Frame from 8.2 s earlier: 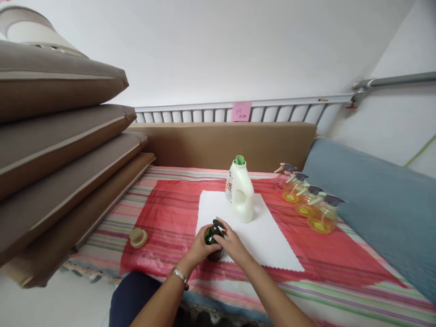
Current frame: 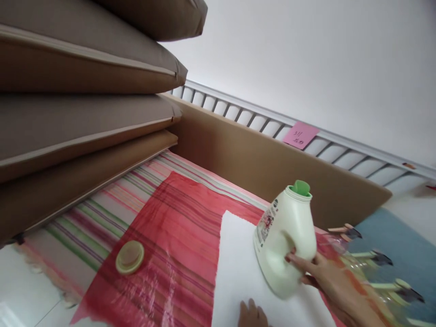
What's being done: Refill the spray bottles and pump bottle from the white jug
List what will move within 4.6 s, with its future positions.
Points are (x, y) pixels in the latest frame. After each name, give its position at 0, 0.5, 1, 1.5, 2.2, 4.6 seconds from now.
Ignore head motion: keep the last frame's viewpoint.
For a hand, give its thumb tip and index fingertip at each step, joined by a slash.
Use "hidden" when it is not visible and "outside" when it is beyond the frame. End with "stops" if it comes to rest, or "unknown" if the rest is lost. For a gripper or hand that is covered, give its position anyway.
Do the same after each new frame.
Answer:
white jug with green spout: (285, 238) (228, 226) (294, 247) (283, 252) (279, 258) (267, 258)
right hand: (288, 252)/(289, 251) (228, 242)/(228, 241) (288, 270)/(284, 262) (261, 278)/(260, 262) outside (337, 308)/(348, 282)

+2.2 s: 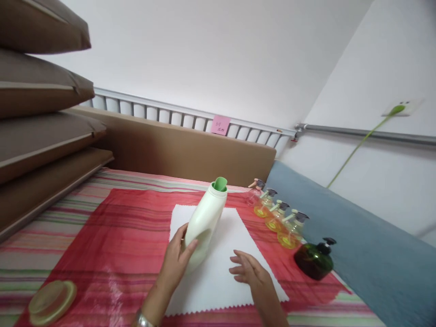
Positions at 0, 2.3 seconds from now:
right hand: (243, 255)/(234, 253) (243, 238)/(249, 218)

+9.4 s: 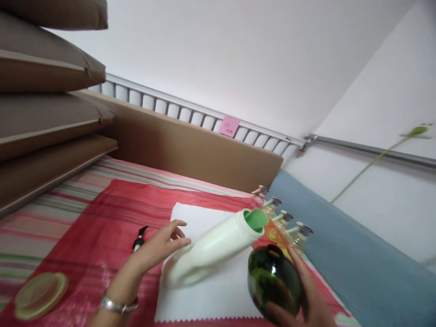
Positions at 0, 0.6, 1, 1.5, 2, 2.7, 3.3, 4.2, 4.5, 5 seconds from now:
white jug with green spout: (213, 249) (210, 233) (211, 242) (210, 242) (207, 248) (206, 248) (208, 248) (206, 250) (205, 250) (202, 251)
dark green pump bottle: (275, 282) (283, 246) (304, 238) (299, 230) (301, 235) (298, 230) (298, 228) (296, 224) (295, 223) (289, 215)
left hand: (188, 234)/(188, 226) (191, 233)/(198, 216) (190, 239)/(203, 220) (192, 237)/(205, 219) (193, 239)/(207, 222) (190, 243)/(206, 221) (197, 241)/(210, 222) (197, 243)/(213, 223) stops
right hand: (270, 290)/(288, 249) (276, 250)/(294, 219) (299, 249)/(301, 211) (295, 243)/(291, 205) (302, 250)/(291, 212) (297, 243)/(284, 211) (305, 241)/(283, 211) unknown

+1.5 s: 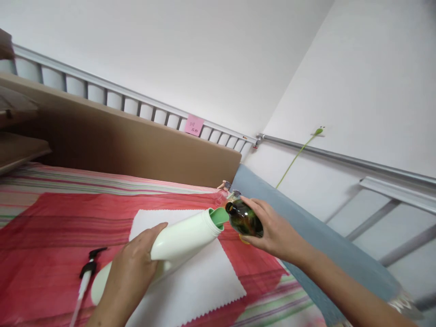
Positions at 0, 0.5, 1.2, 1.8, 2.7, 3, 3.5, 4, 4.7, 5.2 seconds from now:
white jug with green spout: (166, 250) (162, 258) (162, 258) (163, 257) (163, 260) (162, 260) (160, 262) (159, 264) (165, 264) (154, 258)
dark green pump bottle: (246, 219) (248, 223) (246, 219) (247, 217) (245, 214) (244, 213) (239, 206) (244, 204) (247, 205) (249, 241)
left hand: (149, 248)/(164, 225) (149, 251)/(166, 227) (146, 255)/(166, 227) (154, 252)/(170, 227) (154, 253)/(173, 227) (154, 254)/(173, 227) (154, 257)/(174, 227) (154, 259)/(176, 229) (161, 260)/(180, 234) (134, 247)/(136, 225)
right hand: (244, 230)/(239, 197) (249, 236)/(240, 203) (246, 230)/(235, 203) (252, 227)/(235, 204) unknown

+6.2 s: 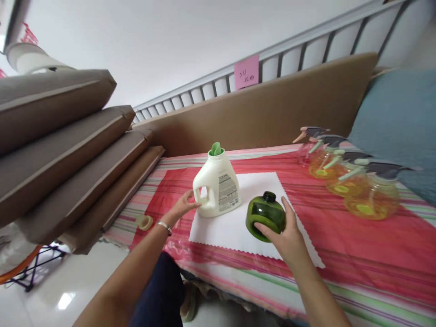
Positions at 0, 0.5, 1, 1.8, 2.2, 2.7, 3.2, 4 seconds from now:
dark green pump bottle: (266, 218) (239, 228) (213, 251) (220, 240) stops
black pump head with tube: hidden (180, 199) (161, 187) (203, 220) (205, 217) stops
left hand: (199, 202)/(195, 191) (183, 194)/(182, 195) (171, 192)/(165, 185) (209, 225)/(203, 210) (210, 226)/(206, 207) (209, 226)/(206, 208) (209, 225)/(203, 213) (209, 227)/(204, 205)
right hand: (257, 219)/(282, 197) (235, 241)/(246, 206) (214, 270)/(216, 223) (219, 260)/(223, 217) stops

